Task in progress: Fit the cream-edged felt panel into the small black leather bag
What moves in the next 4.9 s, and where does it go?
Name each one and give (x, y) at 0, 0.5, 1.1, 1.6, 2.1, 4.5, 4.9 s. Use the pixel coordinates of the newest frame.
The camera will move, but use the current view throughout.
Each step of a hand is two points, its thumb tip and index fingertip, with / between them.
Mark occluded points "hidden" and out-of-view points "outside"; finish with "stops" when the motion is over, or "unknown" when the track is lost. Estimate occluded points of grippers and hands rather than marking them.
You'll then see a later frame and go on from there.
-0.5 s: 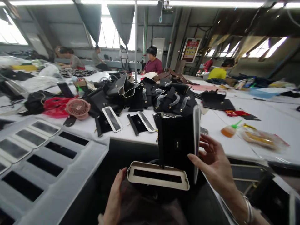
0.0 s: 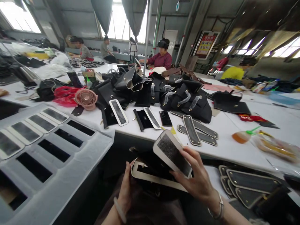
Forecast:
small black leather bag: (155, 177) (153, 181) (152, 182) (151, 172) (150, 162) (148, 183) (148, 184)
cream-edged felt panel with black pocket: (170, 156) (159, 166) (157, 165) (157, 178) (159, 175) (163, 168) (163, 170)
right hand: (176, 168)/(181, 151) (175, 177)/(163, 161) (170, 178)/(160, 161) (175, 190)/(157, 171) (177, 192)/(158, 174) (150, 171)/(145, 169) (147, 175)/(143, 173)

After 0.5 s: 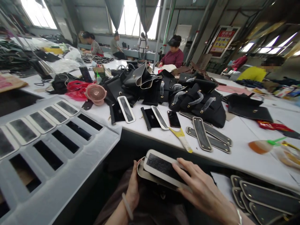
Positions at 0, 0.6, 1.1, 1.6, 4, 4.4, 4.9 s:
small black leather bag: (159, 182) (158, 184) (157, 173) (156, 163) (154, 184) (153, 185) (153, 186)
cream-edged felt panel with black pocket: (166, 169) (164, 167) (164, 181) (166, 178) (171, 171) (171, 173) (173, 173)
right hand: (184, 183)/(172, 164) (178, 183)/(168, 163) (183, 196)/(165, 174) (186, 199)/(166, 177) (156, 172)/(151, 169) (154, 176)/(150, 174) (154, 174)/(146, 169)

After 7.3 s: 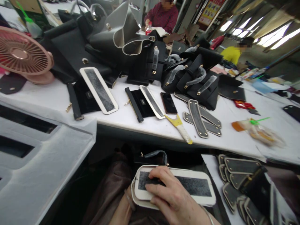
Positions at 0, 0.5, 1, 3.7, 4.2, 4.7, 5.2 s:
small black leather bag: hidden (160, 167) (170, 166) hidden hidden (198, 171) (187, 171)
cream-edged felt panel with black pocket: (173, 186) (181, 189) (189, 191) hidden hidden (194, 183) (187, 187)
right hand: (154, 198)/(142, 197) (219, 175)/(206, 171) (191, 174)/(184, 177) unknown

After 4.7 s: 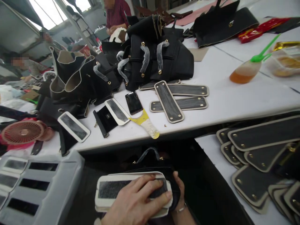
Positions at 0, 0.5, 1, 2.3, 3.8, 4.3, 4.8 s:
small black leather bag: (150, 172) (144, 174) (131, 178) (146, 223) (139, 223) (140, 222) (140, 221)
cream-edged felt panel with black pocket: (133, 190) (125, 196) (120, 198) (139, 197) (129, 194) stops
left hand: (162, 209)/(172, 195) (152, 217)/(169, 197) (146, 207)/(160, 209) (157, 178)/(170, 192) (150, 178)/(164, 179) (148, 178)/(164, 182) (147, 179)/(164, 181)

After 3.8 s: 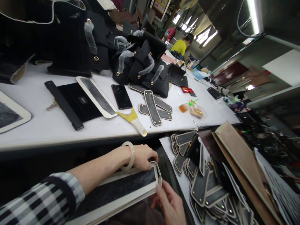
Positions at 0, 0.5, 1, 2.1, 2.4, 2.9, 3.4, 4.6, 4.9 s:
small black leather bag: (136, 212) (136, 211) (137, 210) (138, 208) (143, 204) (142, 204) (126, 168) stops
cream-edged felt panel with black pocket: (117, 194) (117, 193) (119, 192) (120, 191) (127, 187) (127, 187) (121, 186) (120, 192) (120, 191)
left hand: (150, 167)/(157, 166) (149, 168)/(159, 167) (148, 169)/(158, 167) (154, 165)/(159, 168) (153, 163)/(155, 170) (152, 164)/(156, 168) (154, 196)/(158, 188) (159, 192)/(170, 180) (160, 193)/(170, 180)
right hand: (158, 184)/(152, 179) (157, 184)/(152, 178) (157, 183)/(152, 178) (156, 182)/(150, 181) (157, 179)/(150, 179) (158, 179)/(151, 174) (159, 182)/(154, 171) (160, 169)/(151, 159) (161, 170)/(152, 159)

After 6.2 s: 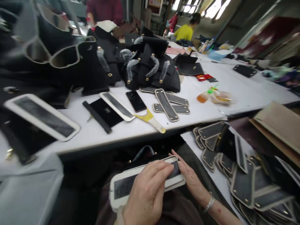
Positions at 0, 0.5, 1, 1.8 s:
small black leather bag: (145, 162) (140, 215) (141, 175) (125, 179)
cream-edged felt panel with black pocket: (146, 179) (142, 193) (148, 192) (139, 190)
right hand: (179, 161)/(172, 151) (157, 183)/(151, 169) (119, 203)/(110, 197) (120, 204)/(113, 196)

